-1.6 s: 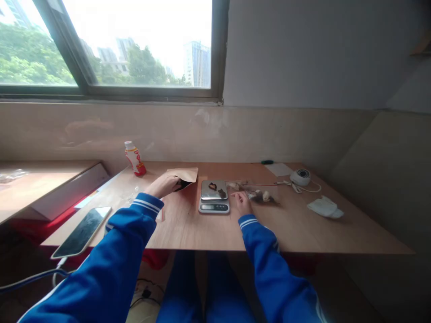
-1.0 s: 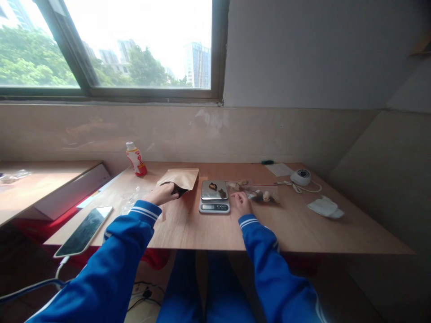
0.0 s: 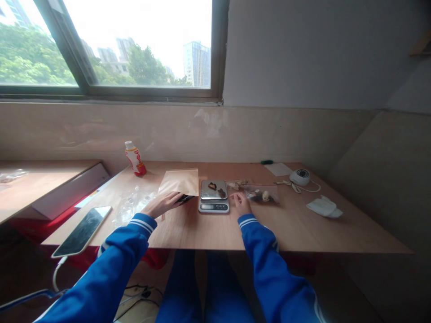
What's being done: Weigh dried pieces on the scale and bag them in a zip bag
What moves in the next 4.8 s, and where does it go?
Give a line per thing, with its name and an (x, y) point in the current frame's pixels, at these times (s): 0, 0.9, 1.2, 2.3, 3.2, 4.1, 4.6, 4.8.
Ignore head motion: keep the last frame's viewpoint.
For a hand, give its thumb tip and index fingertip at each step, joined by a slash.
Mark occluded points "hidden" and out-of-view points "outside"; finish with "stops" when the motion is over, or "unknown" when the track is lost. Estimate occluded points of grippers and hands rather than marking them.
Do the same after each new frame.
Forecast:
handful of dried brown pieces: (182, 199) (183, 206) (194, 206) (209, 188) (212, 183) (212, 189) stops
left hand: (181, 202)/(185, 198) (179, 204)/(183, 203) (193, 204)/(196, 202) (207, 192)/(207, 190) (216, 177)/(215, 177) (212, 179)/(214, 174) (206, 176)/(207, 174) (203, 184)/(203, 179)

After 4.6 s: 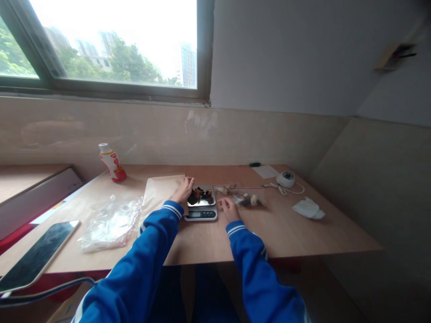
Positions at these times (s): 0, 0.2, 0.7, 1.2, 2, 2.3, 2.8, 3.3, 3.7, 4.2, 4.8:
left hand: (193, 181)/(194, 180) (189, 191)/(189, 185) (173, 205)/(175, 192) (196, 195)/(197, 188) (199, 191)/(198, 182) (201, 197)/(199, 190) (206, 199)/(208, 195) (182, 197)/(190, 198) (143, 227)/(150, 224) (148, 222)/(154, 214) (157, 217)/(158, 219)

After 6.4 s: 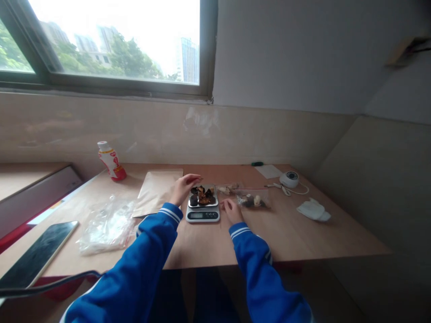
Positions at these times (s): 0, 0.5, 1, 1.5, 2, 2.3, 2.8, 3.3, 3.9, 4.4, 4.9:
clear zip bag with red seal: hidden hidden hidden hidden (119, 226) (113, 224) (175, 195) (175, 200) (179, 193) (183, 201) (191, 199)
left hand: (199, 181)/(200, 178) (208, 185)/(212, 183) (161, 196)/(168, 195) (154, 209)/(160, 206) (132, 227)/(132, 230) (119, 224)/(119, 226) (172, 222)/(173, 220) (135, 182)/(149, 189) (188, 201)/(190, 208) (187, 207)/(188, 218) (180, 221)/(181, 219)
right hand: (225, 200)/(221, 205) (225, 200)/(220, 204) (225, 201)/(221, 204) (224, 200)/(221, 204) (225, 201)/(222, 204) (226, 200)/(223, 204) (181, 214)/(181, 208) (188, 209)/(189, 209) (190, 201)/(188, 208) (199, 194)/(196, 200) (199, 192)/(198, 196)

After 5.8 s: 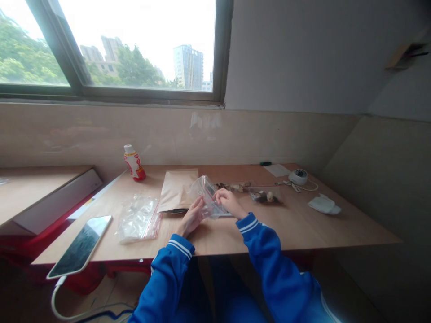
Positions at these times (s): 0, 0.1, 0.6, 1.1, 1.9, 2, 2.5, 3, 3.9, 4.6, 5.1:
clear zip bag with red seal: (204, 197) (204, 197) (203, 197) (219, 179) (205, 198) (204, 198) (203, 203) (200, 207) (201, 213) (201, 211) (200, 209)
handful of dried brown pieces: (218, 188) (218, 188) (218, 188) (218, 188) (218, 188) (218, 188) (217, 191) (218, 191) (202, 206) stops
left hand: (203, 201)/(206, 195) (203, 200)/(205, 195) (199, 199)/(200, 193) (196, 199)/(197, 196) (197, 203)/(196, 201) (196, 201)/(196, 200) (199, 202)/(198, 212) (195, 201)/(193, 216) (194, 201)/(196, 215) stops
right hand: (220, 200)/(218, 205) (223, 198)/(224, 203) (218, 193)/(214, 194) (226, 183)/(225, 186) (217, 195)/(214, 195) (219, 192)/(215, 192) (222, 200)/(219, 193) (224, 193)/(222, 190) (217, 211)/(212, 212) (206, 193)/(202, 185) (225, 197)/(217, 192)

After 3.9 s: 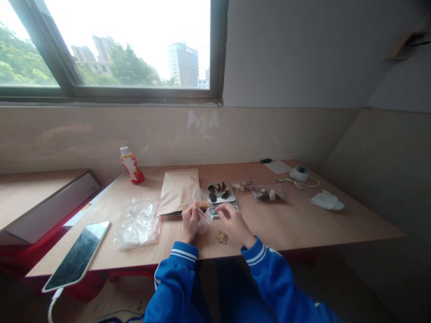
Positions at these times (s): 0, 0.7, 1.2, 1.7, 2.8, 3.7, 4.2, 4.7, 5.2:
clear zip bag with red seal: (203, 214) (203, 213) (201, 210) (201, 211) (199, 212) (199, 212) (200, 212) (202, 211) (212, 208)
handful of dried brown pieces: (203, 207) (205, 208) (203, 209) (203, 210) (200, 210) (201, 212) (200, 211) (203, 208) (213, 208)
left hand: (195, 202)/(198, 217) (196, 205)/(198, 220) (193, 203)/(197, 218) (193, 203)/(196, 217) (189, 202)/(195, 215) (191, 205)/(191, 221) (191, 204)/(194, 218) (194, 202)/(198, 214) (202, 210)/(207, 204)
right hand: (219, 212)/(214, 213) (207, 194)/(203, 187) (226, 197)/(218, 192) (225, 191)/(220, 190) (204, 203)/(204, 190) (220, 188)/(217, 186) (203, 193)/(198, 190) (208, 199)/(206, 193) (214, 198)/(209, 194)

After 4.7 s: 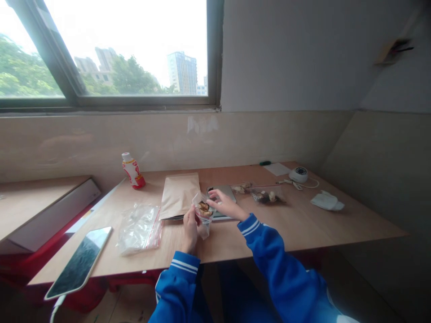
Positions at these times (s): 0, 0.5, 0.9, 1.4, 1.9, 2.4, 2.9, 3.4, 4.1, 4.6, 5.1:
clear zip bag with red seal: (203, 214) (213, 211) (207, 226) (204, 220) (204, 221) (202, 219) (201, 219) (219, 218) (223, 228) stops
handful of dried brown pieces: (204, 211) (212, 212) (207, 229) (205, 226) (206, 226) (204, 226) (206, 223) (219, 223) (225, 231) stops
left hand: (194, 206)/(200, 217) (203, 213)/(208, 207) (199, 218)/(203, 214) (193, 221)/(199, 212) (194, 221)/(199, 213) (186, 219)/(198, 211) (184, 220)/(196, 213) (204, 215)/(206, 214) (205, 214)/(212, 215) (205, 214)/(209, 218) (206, 215)/(208, 216)
right hand: (208, 202)/(206, 196) (214, 201)/(209, 197) (208, 197)/(207, 185) (214, 192)/(215, 192) (216, 183)/(217, 189) (193, 192)/(198, 206) (204, 223)/(211, 206) (228, 213)/(226, 211) (237, 211)/(235, 214) (237, 211)/(237, 214) (240, 211)/(235, 212)

